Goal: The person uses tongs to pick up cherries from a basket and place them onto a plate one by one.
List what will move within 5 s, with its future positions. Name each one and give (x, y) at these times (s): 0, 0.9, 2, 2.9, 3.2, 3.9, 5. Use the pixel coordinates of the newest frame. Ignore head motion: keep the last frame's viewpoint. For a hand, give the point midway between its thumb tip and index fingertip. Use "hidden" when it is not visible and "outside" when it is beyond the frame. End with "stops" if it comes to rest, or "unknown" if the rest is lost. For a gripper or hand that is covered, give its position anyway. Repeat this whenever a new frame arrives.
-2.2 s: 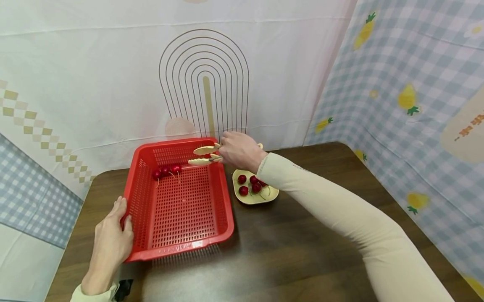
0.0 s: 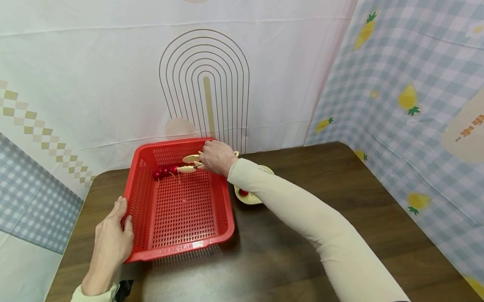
cream-tipped kitchen tongs: (199, 162) (192, 163) (190, 167) (195, 164) (199, 163) (207, 160) (217, 159)
red cherry with stem: (175, 169) (175, 169) (177, 168) (183, 165) (186, 164) (193, 162) (199, 161)
right hand: (210, 165) (202, 167) (200, 169) (204, 167) (209, 164) (217, 162) (228, 164)

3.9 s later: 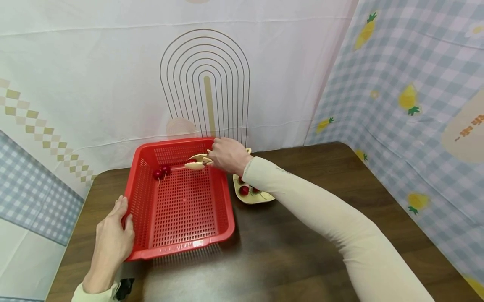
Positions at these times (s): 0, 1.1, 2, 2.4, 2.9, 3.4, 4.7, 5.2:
cream-tipped kitchen tongs: (207, 159) (217, 159) (228, 158) (234, 156) (239, 154) (249, 153) (272, 162) (272, 163)
red cherry with stem: (194, 161) (200, 160) (208, 159) (212, 157) (217, 154) (226, 150) (251, 159) (253, 161)
right hand: (217, 162) (229, 163) (239, 163) (244, 162) (250, 159) (261, 158) (281, 168) (282, 170)

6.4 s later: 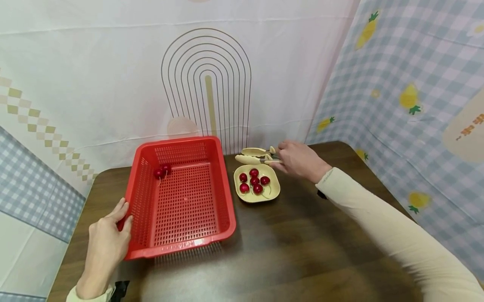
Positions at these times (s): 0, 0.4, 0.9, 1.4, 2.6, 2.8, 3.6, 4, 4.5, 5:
cream-tipped kitchen tongs: (268, 157) (261, 153) (253, 148) (245, 145) (221, 148) (217, 150) (207, 151) (201, 154) (195, 157) (190, 160)
right hand: (278, 163) (271, 159) (264, 155) (257, 152) (233, 154) (228, 155) (216, 156) (211, 158) (205, 160) (199, 162)

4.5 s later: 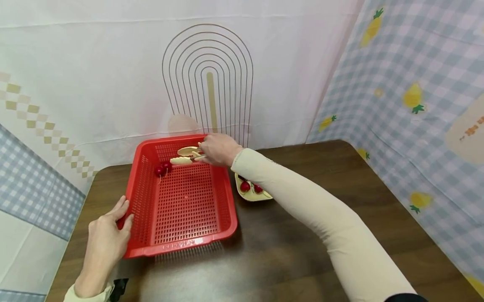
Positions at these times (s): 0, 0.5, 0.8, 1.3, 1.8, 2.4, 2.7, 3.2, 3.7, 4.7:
cream-tipped kitchen tongs: (197, 155) (191, 158) (189, 159) (186, 160) (183, 161) (181, 162) (182, 162) (186, 161) (191, 160) (205, 159)
red cherry with stem: (166, 167) (166, 167) (166, 167) (166, 167) (166, 167) (168, 163) (168, 163) (170, 162) (174, 161) (182, 161)
right hand: (207, 158) (200, 160) (198, 161) (194, 163) (192, 164) (190, 164) (190, 165) (194, 164) (200, 163) (212, 162)

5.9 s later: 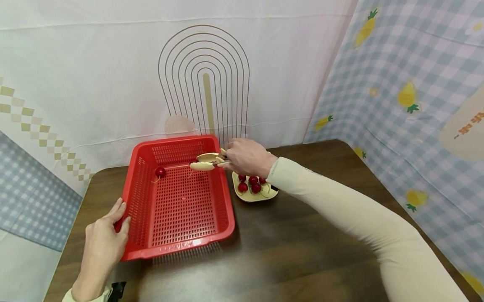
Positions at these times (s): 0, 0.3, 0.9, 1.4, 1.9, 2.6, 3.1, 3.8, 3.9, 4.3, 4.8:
cream-tipped kitchen tongs: (220, 160) (225, 160) (234, 159) (243, 159) (251, 159) (265, 161) (276, 164) (286, 168) (287, 169) stops
red cherry with stem: (194, 161) (197, 160) (204, 160) (212, 159) (218, 158) (231, 158) (242, 160) (255, 163) (257, 163) (261, 164) (261, 174)
right hand: (230, 165) (237, 166) (245, 165) (255, 166) (262, 167) (277, 170) (286, 172) (296, 176) (297, 176) stops

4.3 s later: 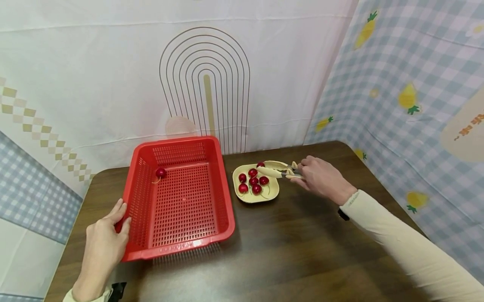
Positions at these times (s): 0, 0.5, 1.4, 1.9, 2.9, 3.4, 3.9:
cream-tipped kitchen tongs: (290, 170) (290, 170) (280, 161) (274, 154) (256, 148) (245, 147) (237, 146)
red cherry with stem: (261, 165) (261, 175) stops
right hand: (299, 177) (300, 179) (291, 169) (285, 162) (267, 157) (257, 156) (249, 154)

